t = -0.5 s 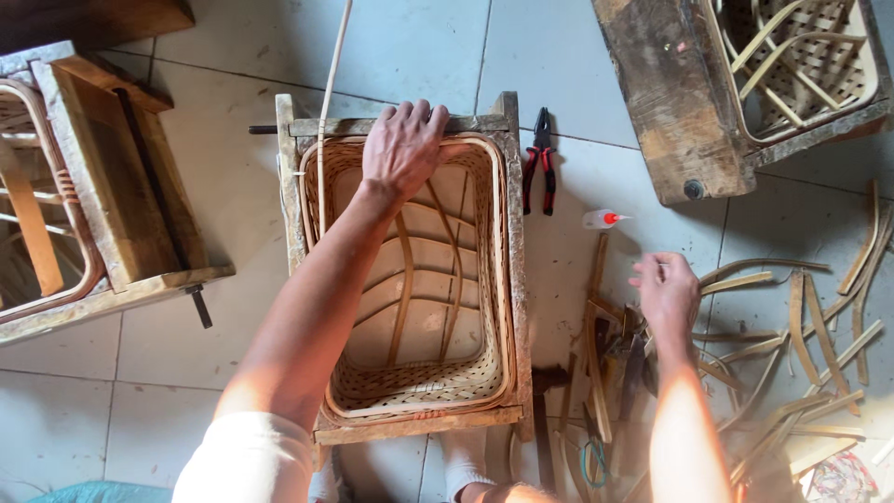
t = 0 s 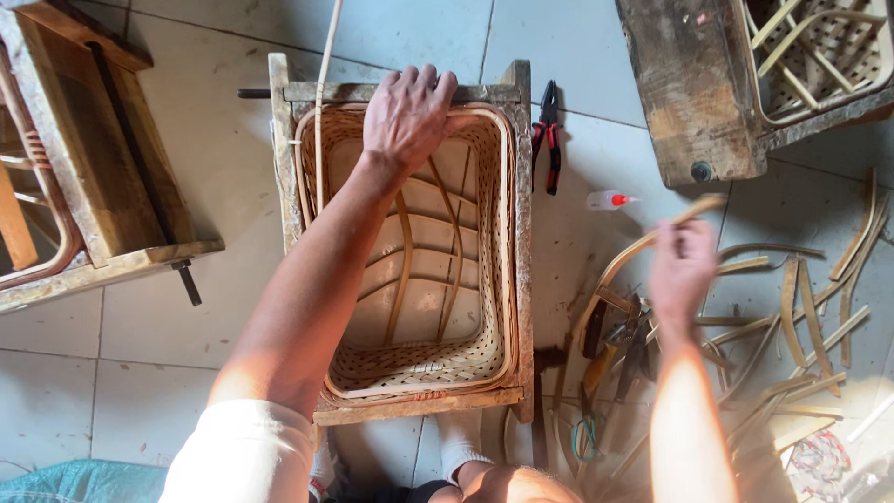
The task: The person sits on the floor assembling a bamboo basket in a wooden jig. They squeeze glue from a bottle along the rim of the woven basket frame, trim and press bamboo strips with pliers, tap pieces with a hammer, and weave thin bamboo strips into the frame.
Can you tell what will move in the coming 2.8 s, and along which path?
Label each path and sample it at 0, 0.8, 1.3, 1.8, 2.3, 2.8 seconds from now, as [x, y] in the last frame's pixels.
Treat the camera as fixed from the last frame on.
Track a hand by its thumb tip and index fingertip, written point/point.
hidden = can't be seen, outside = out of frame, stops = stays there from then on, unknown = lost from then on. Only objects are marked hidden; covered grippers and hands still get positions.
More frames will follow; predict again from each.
curved bamboo strip: [623, 257] [551, 264] [516, 256] [509, 256] [509, 256] [509, 243]
left hand: [477, 122]/[437, 85] [474, 121]/[437, 79] [478, 121]/[440, 83] [476, 114]/[443, 79] [475, 122]/[444, 80] [341, 163]/[294, 101]
right hand: [666, 225]/[676, 229] [554, 145]/[569, 101] [507, 148]/[512, 118] [481, 149]/[488, 122] [479, 160]/[487, 135] [347, 398]/[344, 376]

